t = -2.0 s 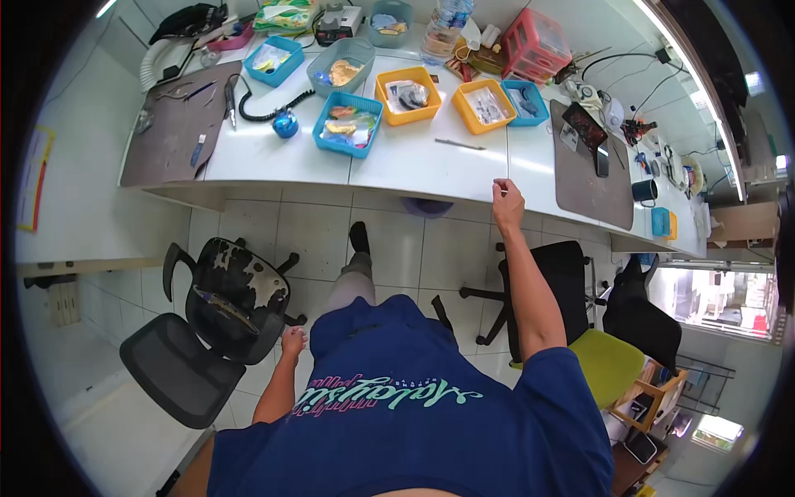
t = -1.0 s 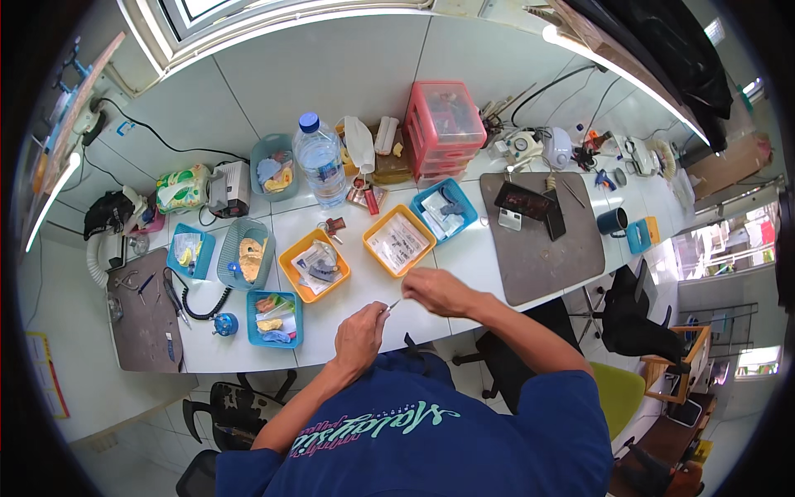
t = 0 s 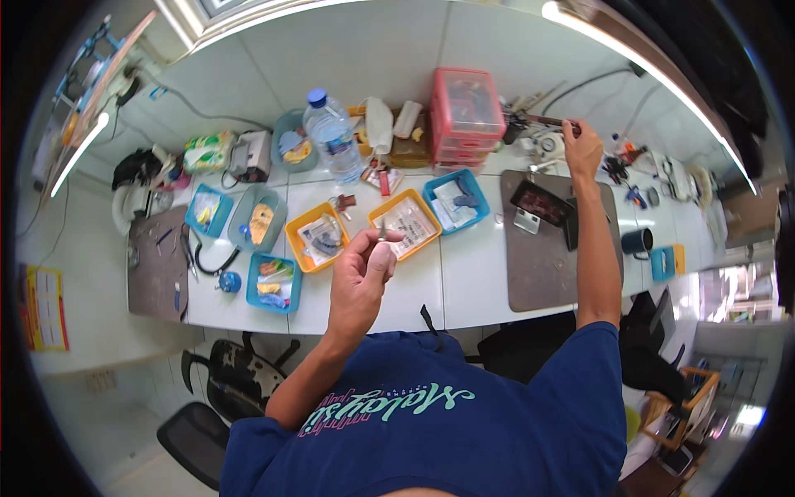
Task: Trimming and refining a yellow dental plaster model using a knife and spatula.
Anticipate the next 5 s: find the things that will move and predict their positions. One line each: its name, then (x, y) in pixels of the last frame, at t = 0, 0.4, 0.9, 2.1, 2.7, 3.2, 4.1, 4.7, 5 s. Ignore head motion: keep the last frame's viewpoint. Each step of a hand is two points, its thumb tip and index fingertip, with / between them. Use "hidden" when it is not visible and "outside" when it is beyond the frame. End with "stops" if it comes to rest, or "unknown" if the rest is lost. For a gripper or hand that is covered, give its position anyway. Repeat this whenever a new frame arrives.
slim metal carving spatula: (380, 240) (424, 327) (498, 486) (617, 494) (670, 447) (713, 395) (736, 335) (749, 310) (754, 293)
knife with dark wooden handle: (547, 122) (513, 351) (474, 491) outside (654, 452) (699, 405) (734, 348) (737, 320) (741, 311)
left hand: (394, 245)/(405, 236) (447, 332)/(455, 308) (488, 483)/(485, 480) (602, 495)/(601, 490) (658, 447)/(656, 445) (702, 398)/(700, 397) (726, 337)/(723, 339) (738, 314)/(736, 314) (746, 294)/(743, 295)
right hand: (566, 121)/(570, 121) (542, 374)/(534, 365) outside/(460, 495) outside (653, 458)/(652, 457) (698, 408)/(698, 407) (734, 347)/(732, 347) (737, 320)/(736, 321) (741, 310)/(741, 310)

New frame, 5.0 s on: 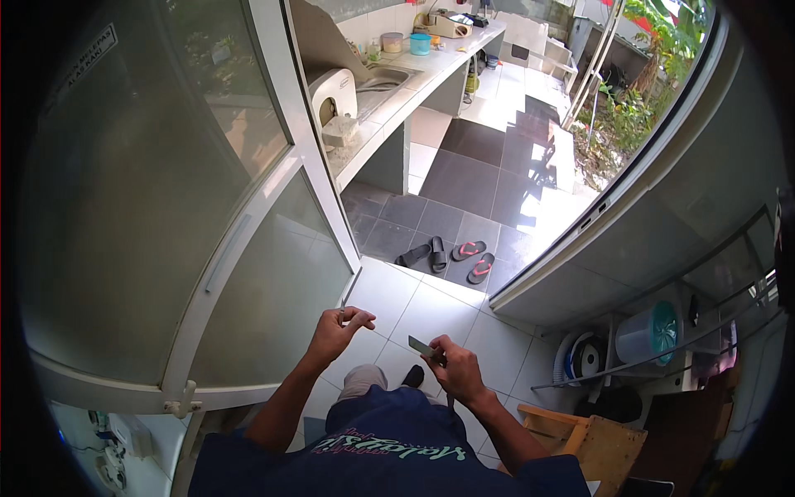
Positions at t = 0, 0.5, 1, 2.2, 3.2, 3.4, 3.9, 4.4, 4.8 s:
slim metal carving spatula: (340, 318) (430, 191) (448, 92) (488, 69) (456, 42) stops
knife with dark wooden handle: (431, 353) (453, 227) (488, 157) (496, 83) (459, 55) (462, 60) (460, 50) (457, 44) (434, 48)
yellow dental plaster model on metal impression tray: (461, 50) (461, 50) (461, 50) (461, 50) (461, 50) (458, 51) (455, 41) stops
left hand: (368, 313)/(373, 320) (442, 222)/(437, 226) (455, 109)/(456, 113) (476, 13)/(482, 19) (465, 36)/(466, 38) (455, 50)/(456, 52) (461, 45)/(448, 44) (441, 45)/(443, 47) (444, 49)/(444, 54)
right hand: (426, 357)/(433, 349) (448, 230)/(452, 227) (476, 152)/(482, 159) (492, 82)/(493, 86) (458, 56)/(456, 54) (465, 62)/(457, 58) (457, 50)/(457, 52) (453, 44)/(452, 46) (432, 48)/(437, 47)

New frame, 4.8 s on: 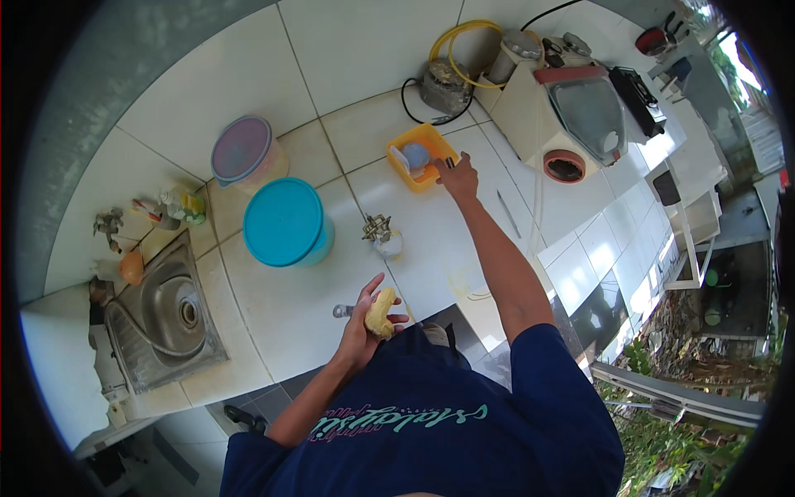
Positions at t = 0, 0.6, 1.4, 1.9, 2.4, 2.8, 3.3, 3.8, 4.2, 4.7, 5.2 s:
knife with dark wooden handle: (447, 162) (516, 316) (475, 490) (483, 460) (491, 431) (495, 444) (506, 440) (511, 450) (517, 438) (516, 437) (510, 437)
yellow dental plaster model on metal impression tray: (379, 313) (407, 366) (531, 458) (539, 450) (526, 427) (520, 434) stops
yellow plastic tub holding a blue dental cast: (422, 158) (495, 302) (491, 480) (496, 453) (502, 426) (512, 434) stops
left hand: (368, 294)/(385, 279) (403, 344)/(409, 349) (534, 442)/(522, 443) (539, 441)/(530, 442) (526, 417)/(519, 420) (521, 425)/(513, 429) stops
right hand: (437, 164)/(465, 156) (503, 325)/(516, 309) (476, 487)/(478, 492) (485, 458)/(484, 462) (493, 429)/(492, 435) (499, 438)/(499, 441) (507, 437)/(511, 439) (512, 444)/(512, 446) (514, 441)/(511, 442) (510, 447)/(508, 445) (509, 438)/(505, 439)

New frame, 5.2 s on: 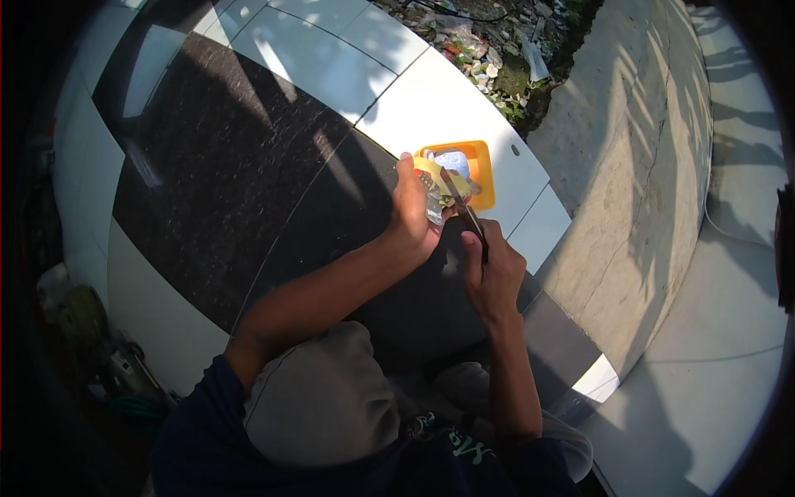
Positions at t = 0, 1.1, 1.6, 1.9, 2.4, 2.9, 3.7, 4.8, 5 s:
knife with dark wooden handle: (466, 212) (472, 234) (505, 221) (470, 209) (466, 203) (450, 205) (447, 221) (470, 231) (508, 226)
yellow dental plaster model on metal impression tray: (439, 185) (443, 179) (452, 169) (448, 170) (436, 164) (427, 167) (424, 174) (442, 165) (435, 167)
left hand: (410, 156)/(449, 158) (430, 156)/(466, 157) (421, 137)/(454, 147) (419, 137)/(455, 146) (414, 132)/(446, 132) (432, 156)/(437, 144) (432, 170)/(426, 150) (465, 185)/(458, 156) (416, 134)/(456, 151)
right hand: (465, 232)/(476, 229) (465, 241)/(472, 240) (498, 229)/(491, 210) (482, 232)/(474, 210) (477, 227)/(468, 198) (458, 235)/(451, 197) (445, 232)/(444, 205) (481, 229)/(457, 212) (473, 235)/(489, 205)

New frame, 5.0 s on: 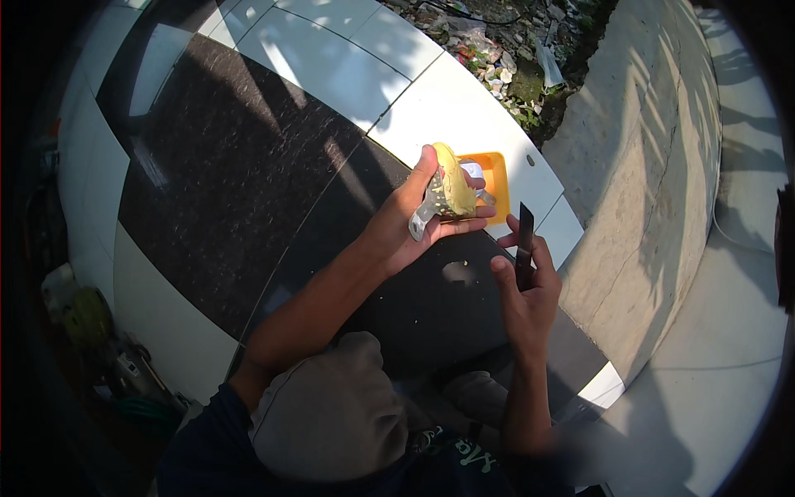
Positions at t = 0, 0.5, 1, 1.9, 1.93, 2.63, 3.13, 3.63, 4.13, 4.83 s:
knife with dark wooden handle: (524, 246) (497, 226) (474, 247) (508, 214) (508, 215) (464, 240) (465, 239) (448, 230) (452, 236) (454, 234)
yellow dental plaster model on metal impression tray: (451, 184) (464, 207) (432, 199) (463, 204) (464, 204) (432, 185) (433, 179) (425, 176) (424, 181) (429, 183)
left hand: (432, 150)/(472, 166) (402, 167)/(455, 159) (404, 171)/(435, 175) (436, 168)/(477, 174) (434, 169)/(475, 173) (397, 155)/(420, 149) (377, 142)/(418, 134) (380, 139)/(421, 128) (384, 148)/(422, 134) (388, 152)/(426, 135)
right hand: (490, 255)/(506, 222) (459, 237)/(480, 212) (478, 266)/(479, 232) (470, 225)/(474, 226) (470, 227)/(474, 227) (467, 263)/(465, 225) (469, 257)/(467, 223) (461, 257)/(451, 217) (462, 263)/(450, 218) (459, 257)/(456, 218)

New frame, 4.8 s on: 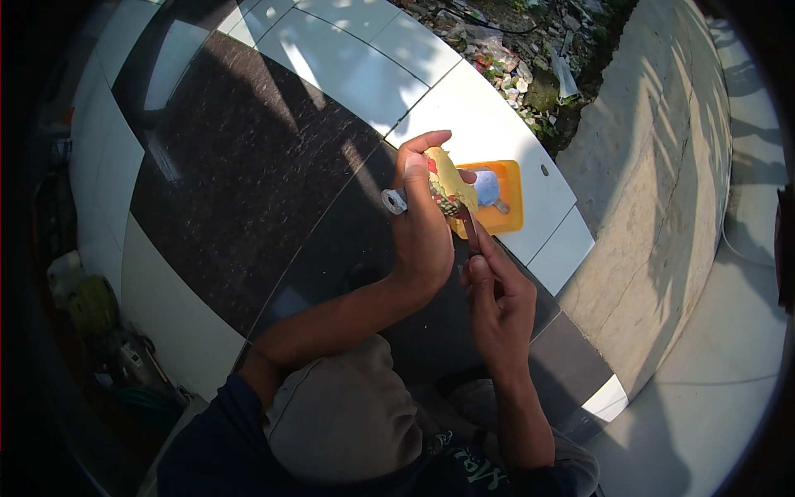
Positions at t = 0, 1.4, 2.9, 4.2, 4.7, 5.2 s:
knife with dark wooden handle: (471, 239) (464, 236) (486, 240) (485, 220) (502, 236) (500, 256)
yellow dental plaster model on metal impression tray: (448, 186) (438, 184) (456, 186) (452, 179) (452, 177) (471, 177)
left hand: (409, 154)/(447, 139) (397, 144)/(441, 133) (417, 139)/(443, 149) (436, 161)/(430, 142) (396, 141)/(439, 135) (313, 124)/(478, 108)
right hand: (474, 262)/(473, 223) (475, 269)/(465, 218) (491, 273)/(492, 229) (505, 268)/(491, 208) (514, 269)/(504, 218) (513, 282)/(510, 240)

